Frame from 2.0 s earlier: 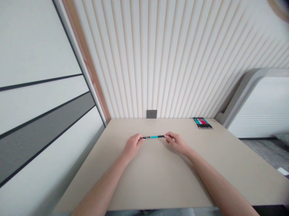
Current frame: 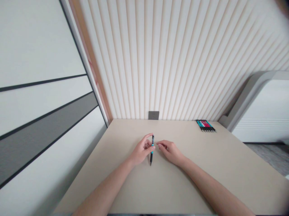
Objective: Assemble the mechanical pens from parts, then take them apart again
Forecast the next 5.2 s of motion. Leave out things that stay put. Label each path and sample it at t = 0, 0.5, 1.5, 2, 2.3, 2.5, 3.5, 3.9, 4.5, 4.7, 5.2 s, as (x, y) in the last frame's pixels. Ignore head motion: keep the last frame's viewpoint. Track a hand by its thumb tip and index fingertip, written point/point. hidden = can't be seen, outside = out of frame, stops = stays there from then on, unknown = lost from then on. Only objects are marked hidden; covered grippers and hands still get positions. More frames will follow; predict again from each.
teal pen with black grip: (152, 149) (150, 147) (149, 148) (149, 140) (151, 139) (151, 141) (151, 140) (151, 140) (153, 137) (162, 130) (196, 125)
left hand: (155, 147)/(153, 135) (153, 144)/(151, 134) (152, 144)/(151, 134) (150, 142)/(145, 130) (148, 139)/(145, 130) (146, 137)/(143, 133) (148, 138)/(146, 136) (147, 138)/(146, 135) (147, 139)/(146, 134) (148, 142)/(148, 138) (149, 147)/(152, 146)
right hand: (159, 145)/(156, 147) (158, 147)/(158, 152) (157, 148)/(157, 154) (154, 155)/(157, 159) (156, 151)/(159, 152) (157, 150)/(158, 149) (159, 147)/(157, 147) (159, 147)/(157, 145) (161, 144)/(159, 143) (170, 136)/(167, 135) (199, 130)/(199, 133)

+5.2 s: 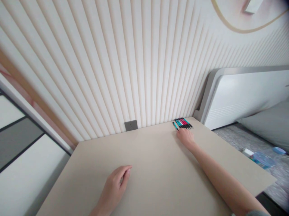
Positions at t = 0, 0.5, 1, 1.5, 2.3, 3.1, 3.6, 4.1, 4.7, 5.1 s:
left hand: (129, 172)/(132, 169) (129, 173)/(132, 169) (128, 172)/(132, 169) (128, 172)/(132, 170) (129, 173)/(134, 171) (130, 174)/(135, 172) (130, 174)/(135, 173) (131, 176)/(136, 174) (131, 174)/(135, 173) (128, 169)/(126, 173)
right hand: (179, 131)/(180, 134) (180, 130)/(180, 132) (181, 129)/(180, 130) (180, 129)/(181, 131) (180, 129)/(181, 131) (176, 130)/(175, 129) (178, 131)/(179, 128) (180, 130)/(180, 130) (181, 130)/(181, 131) (171, 136)/(169, 135)

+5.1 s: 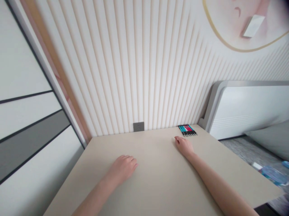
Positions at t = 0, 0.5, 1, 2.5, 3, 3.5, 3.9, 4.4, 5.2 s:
bunch of colored pens: (188, 130) (188, 130) (188, 130) hidden (160, 138) (139, 145) (142, 143) stops
white pen barrel: hidden hidden hidden hidden hidden (138, 149) (139, 150) (141, 158) (141, 159)
black pen grip with tip: hidden hidden hidden hidden hidden hidden (147, 149) (148, 154) (149, 157)
left hand: (135, 164)/(133, 168) (134, 162)/(131, 169) (134, 162)/(131, 169) (134, 164)/(131, 171) (134, 163)/(131, 170) (134, 163)/(131, 170) (134, 163)/(132, 170) (134, 159)/(133, 165) (138, 162)/(139, 163)
right hand: (176, 140)/(174, 140) (158, 153)/(156, 154) (160, 156)/(157, 158) unknown

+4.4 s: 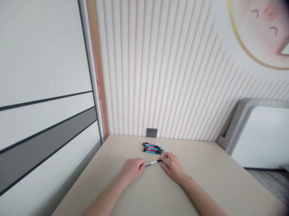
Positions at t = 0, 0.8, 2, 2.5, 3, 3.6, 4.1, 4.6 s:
white pen barrel: (152, 163) (153, 163) (154, 166) (154, 166) (151, 158) (155, 168) (150, 160) (151, 164)
black pen grip with tip: (159, 161) (161, 164) (161, 166) (167, 164) (172, 162) (175, 161) stops
left hand: (146, 163)/(143, 168) (150, 166)/(149, 167) (151, 168)/(149, 171) (151, 168)/(149, 171) (148, 161)/(149, 162) (152, 170)/(150, 169) (148, 162)/(149, 161) (148, 164)/(148, 164)
right hand: (162, 165)/(159, 159) (164, 161)/(161, 166) (161, 169)/(159, 167) (161, 168)/(159, 168) (168, 162)/(167, 160) (160, 172)/(156, 171) (165, 173)/(162, 170) (165, 169)/(163, 171)

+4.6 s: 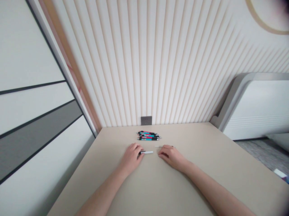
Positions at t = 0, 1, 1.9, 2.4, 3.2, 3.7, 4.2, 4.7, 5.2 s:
thin white pen refill: (160, 146) (160, 145) (159, 143) (158, 145) (148, 144) (153, 151) (149, 144) (153, 147) (165, 146)
left hand: (143, 153)/(144, 152) (143, 155)/(145, 150) (145, 157)/(146, 153) (144, 154)/(147, 149) (141, 149)/(143, 151) (145, 152)/(147, 154) (142, 150)/(146, 148) (149, 158)/(152, 157) (152, 164)/(155, 159)
right hand: (161, 155)/(159, 157) (166, 148)/(163, 149) (157, 153)/(157, 153) (164, 149)/(162, 150) (167, 147)/(163, 147) (161, 151)/(159, 151) (163, 150)/(161, 150) (160, 153)/(155, 148) (165, 148)/(161, 147)

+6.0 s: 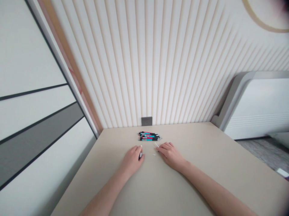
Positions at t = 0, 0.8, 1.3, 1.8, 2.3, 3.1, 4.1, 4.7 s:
white pen barrel: (141, 153) (151, 155) (152, 153) (151, 152) (148, 149) (144, 151) (143, 148) (143, 148)
thin white pen refill: (158, 146) (156, 147) (155, 147) (155, 147) (157, 149) (156, 148) (155, 148) (167, 152)
left hand: (142, 155)/(142, 155) (150, 157)/(152, 156) (148, 152)/(146, 162) (148, 151)/(149, 154) (144, 150)/(145, 147) (146, 161)/(145, 164) (152, 161)/(154, 157) (152, 160)/(152, 162)
right hand: (161, 152)/(155, 151) (157, 156)/(156, 156) (158, 155)/(158, 155) (157, 156)/(155, 153) (159, 152)/(156, 148) (158, 156)/(155, 156) (159, 152)/(156, 153) (171, 146)/(168, 144)

